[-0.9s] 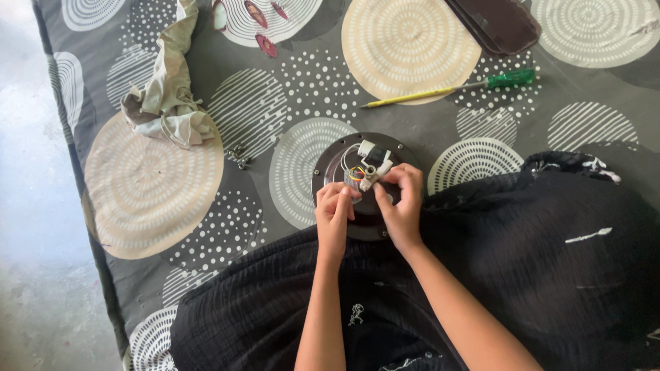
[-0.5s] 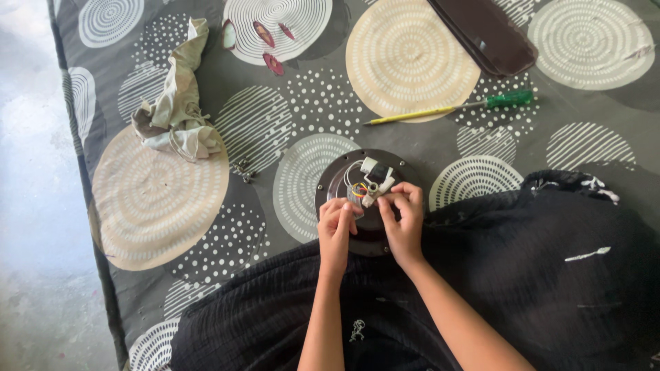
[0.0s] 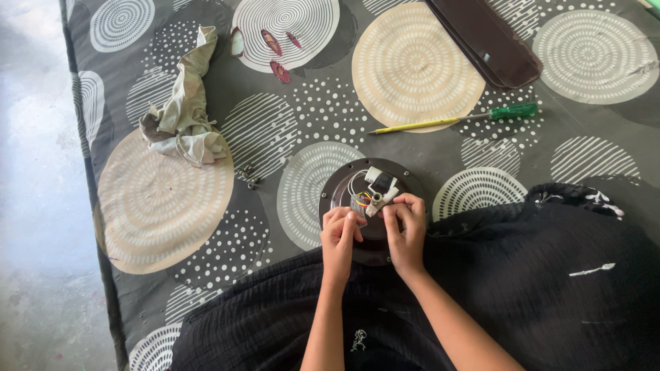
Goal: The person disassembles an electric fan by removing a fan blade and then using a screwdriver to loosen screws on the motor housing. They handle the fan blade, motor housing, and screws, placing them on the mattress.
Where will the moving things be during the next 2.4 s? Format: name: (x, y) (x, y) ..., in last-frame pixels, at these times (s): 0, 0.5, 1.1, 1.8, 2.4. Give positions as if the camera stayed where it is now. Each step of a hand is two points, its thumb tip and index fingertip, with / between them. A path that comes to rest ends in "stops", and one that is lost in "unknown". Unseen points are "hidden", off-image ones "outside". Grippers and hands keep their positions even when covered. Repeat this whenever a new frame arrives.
left hand: (353, 215)/(361, 235) (353, 214)/(361, 237) (354, 215)/(362, 236) (354, 216)/(363, 236) (371, 222)/(366, 220)

